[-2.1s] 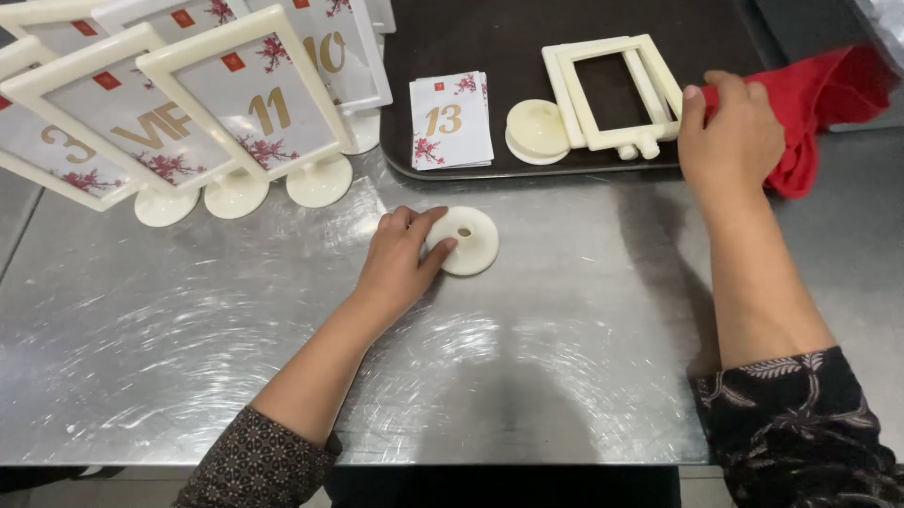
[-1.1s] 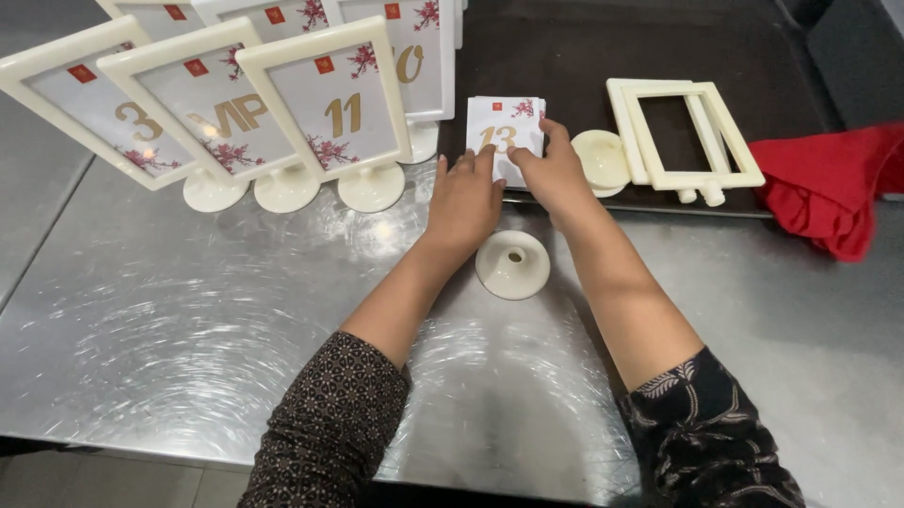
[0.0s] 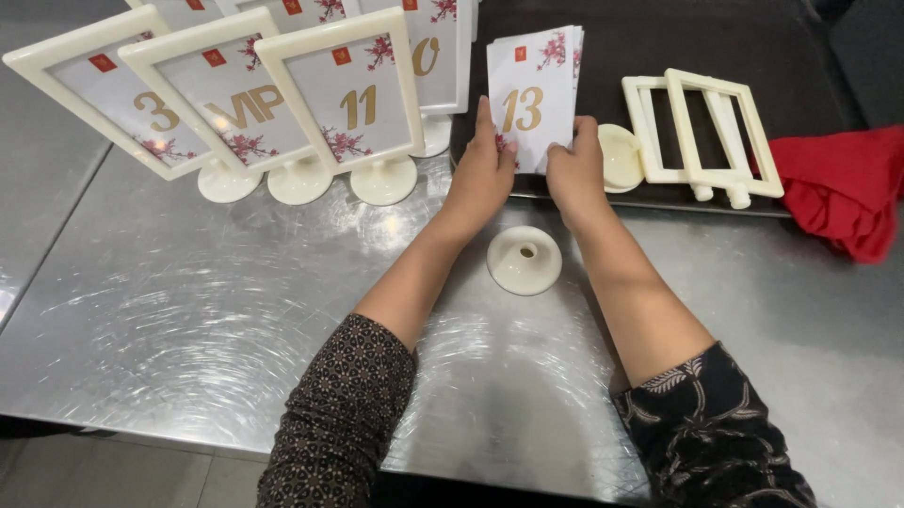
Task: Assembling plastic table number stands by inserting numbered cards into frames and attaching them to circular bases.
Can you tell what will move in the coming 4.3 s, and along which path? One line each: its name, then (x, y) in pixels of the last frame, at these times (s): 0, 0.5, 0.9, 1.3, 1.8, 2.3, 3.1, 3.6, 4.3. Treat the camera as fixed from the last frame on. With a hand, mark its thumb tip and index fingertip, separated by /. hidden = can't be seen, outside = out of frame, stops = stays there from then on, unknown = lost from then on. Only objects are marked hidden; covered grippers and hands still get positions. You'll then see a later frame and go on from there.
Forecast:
stack of number cards showing 13: (533, 102) (543, 98) (535, 110) (522, 118) (518, 118) (523, 117) (526, 114) (540, 127) (518, 121)
left hand: (509, 149)/(484, 102) (499, 121)/(490, 76) (481, 112)/(477, 99) (481, 86)/(490, 99) (480, 87)/(487, 99) (483, 87)/(489, 98) (487, 95)/(466, 98) (507, 111)/(493, 80) (486, 115)/(487, 107)
right hand: (557, 145)/(563, 120) (558, 129)/(567, 112) (550, 139)/(555, 128) (539, 141)/(544, 132) (535, 138)/(538, 127) (537, 137)/(540, 121) (542, 140)/(565, 99) (550, 132)/(581, 95) (542, 138)/(549, 126)

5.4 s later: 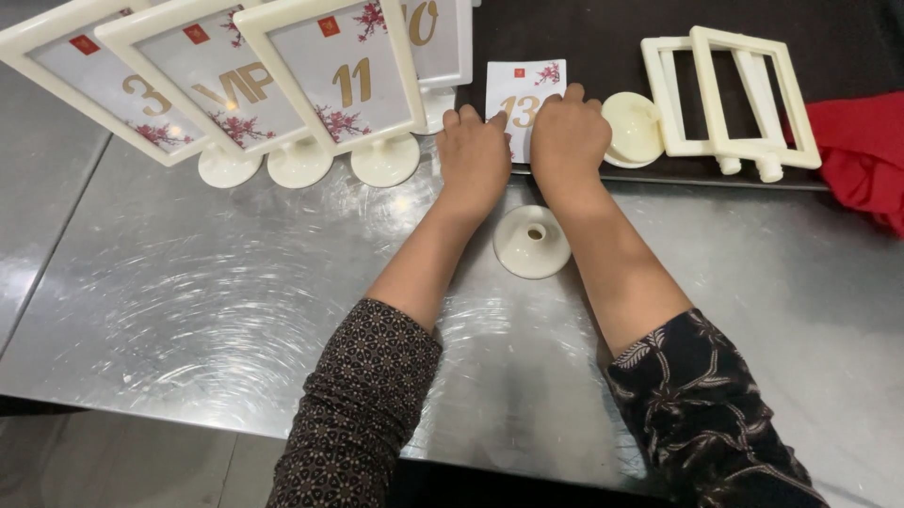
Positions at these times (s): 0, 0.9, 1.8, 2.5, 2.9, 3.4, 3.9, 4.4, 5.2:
white round stand base: (533, 241) (538, 245) (595, 64) (622, 68) stops
stack of number cards showing 13: (524, 110) (551, 100) stops
number 11 card: (340, 75) (340, 75) (340, 75) (346, 73) (496, 168) (583, 189) (587, 212) (586, 205) (543, 168)
cream plastic card frame: (338, 72) (338, 72) (338, 72) (342, 68) (497, 165) (587, 188) (588, 211) (589, 204) (544, 170)
cream round stand base: (384, 158) (384, 158) (384, 158) (378, 165) (415, 170) (464, 176) (471, 198) (461, 191) (410, 161)
left hand: (500, 138)/(501, 123) (527, 178)/(530, 162) (315, 134)/(286, 122) (308, 137)/(299, 116) (418, 151)/(430, 131) (482, 194)/(468, 126) (493, 241)/(495, 149) (454, 166)/(470, 148) (393, 145)/(413, 112)
right hand: (560, 124)/(556, 119) (547, 243)/(545, 228) (613, 61)/(607, 49) (489, 127)/(480, 107) (560, 153)/(576, 88) (668, 161)/(647, 155) (660, 176)/(642, 169) (681, 189)/(663, 192) (654, 201)/(626, 164)

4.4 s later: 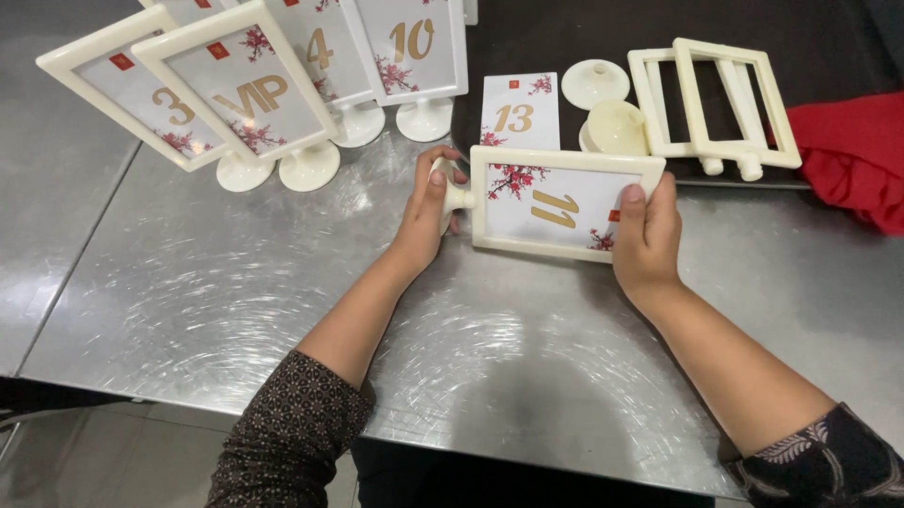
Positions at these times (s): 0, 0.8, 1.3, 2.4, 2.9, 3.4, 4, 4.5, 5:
number 11 card: (559, 206) (516, 172) (518, 183) hidden (533, 165) (523, 216) (531, 271) (494, 194) (453, 132)
cream plastic card frame: (561, 205) (515, 173) (519, 181) (540, 178) (534, 164) (523, 215) (528, 259) (494, 194) (453, 131)
cream round stand base: (446, 195) (397, 167) (393, 169) (416, 174) (448, 193) (449, 199) (488, 210) (603, 98) (606, 99)
left hand: (437, 170)/(454, 156) (378, 150)/(400, 123) (375, 154)/(397, 119) (378, 142)/(421, 128) (418, 158)/(449, 161) (425, 165)/(449, 174) (442, 163)/(500, 207) (391, 150)/(443, 186) (343, 150)/(406, 149)
right hand: (641, 190)/(630, 193) (619, 201)/(592, 168) (578, 215)/(592, 183) (591, 200)/(597, 198) (569, 213)/(577, 199) (593, 208)/(646, 142) (496, 200)/(490, 195) (611, 77)/(616, 74) (562, 76)/(555, 65)

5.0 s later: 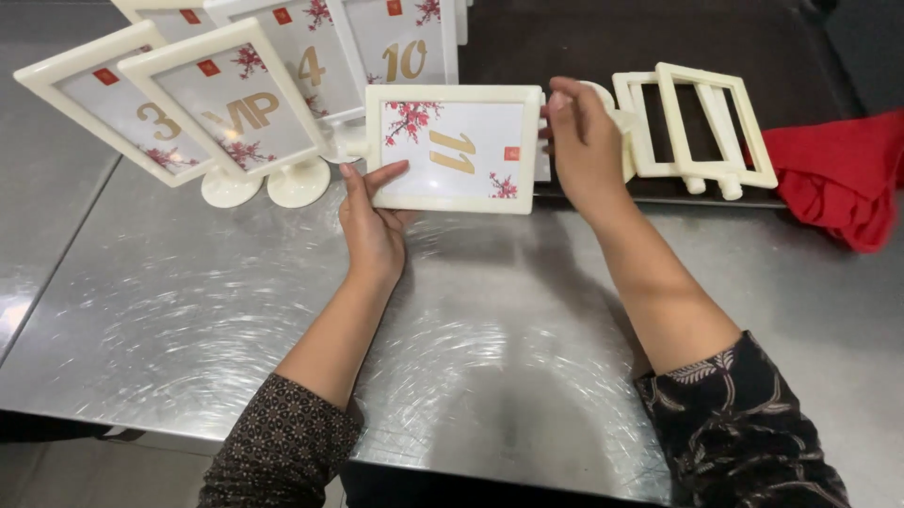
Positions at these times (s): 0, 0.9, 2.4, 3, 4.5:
number 11 card: (452, 150) (477, 169) (458, 181) (454, 174) (494, 181)
cream plastic card frame: (452, 150) (475, 166) (456, 177) (451, 170) (495, 183)
left hand: (341, 167)/(404, 165) (433, 170)/(429, 171) (410, 173)/(404, 173) (399, 163)/(401, 162) (477, 226)/(472, 196)
right hand: (558, 97)/(549, 86) (566, 179)/(548, 164) (536, 177)/(527, 173) (535, 174)/(536, 168) (525, 177)/(530, 157)

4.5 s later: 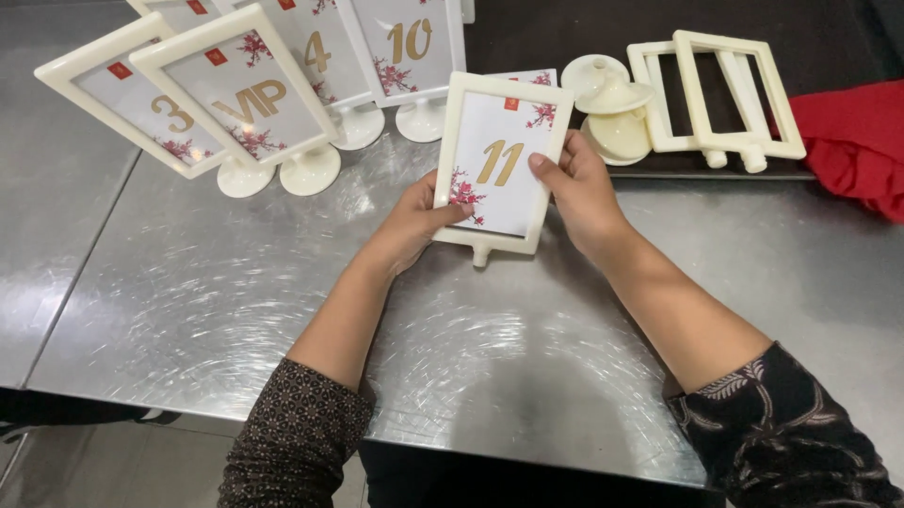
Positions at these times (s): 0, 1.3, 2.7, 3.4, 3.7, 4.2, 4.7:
number 11 card: (499, 162) (516, 183) (540, 153) (539, 127) (649, 60) (526, 97) (516, 110)
cream plastic card frame: (500, 164) (520, 192) (519, 206) (507, 200) (464, 257) (469, 268) (473, 279)
left hand: (482, 209)/(477, 178) (492, 208)/(492, 200) (494, 219)/(495, 202) (481, 204)/(480, 205) (450, 237)/(452, 247) (447, 246)/(448, 248) (443, 243)/(429, 251)
right hand: (530, 156)/(535, 136) (579, 116)/(578, 136) (601, 108)/(592, 117) (585, 127)/(595, 129) (716, 64)/(719, 75) (573, 63)/(591, 26) (557, 81)/(566, 28)

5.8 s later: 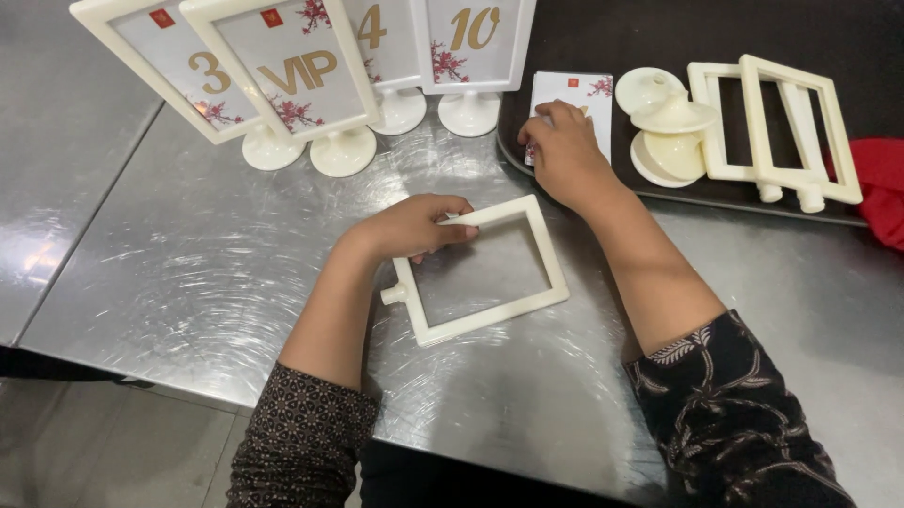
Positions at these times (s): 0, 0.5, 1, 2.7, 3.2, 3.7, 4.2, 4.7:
cream plastic card frame: (480, 270) (474, 261) (493, 163) (805, 125) stops
VIP table stand: (297, 73) (297, 73) (297, 73) (297, 73) (304, 73) (360, 102) (509, 214) (529, 201)
left hand: (469, 231)/(475, 234) (468, 223)/(471, 224) (451, 153)/(458, 157) (230, 127)/(206, 119) (285, 117)/(288, 126) (311, 115)/(323, 127) (456, 195)/(449, 157) (461, 202)/(432, 135)
right hand: (540, 142)/(525, 144) (536, 137)/(523, 136) (586, 196)/(562, 187) outside/(864, 141) unknown

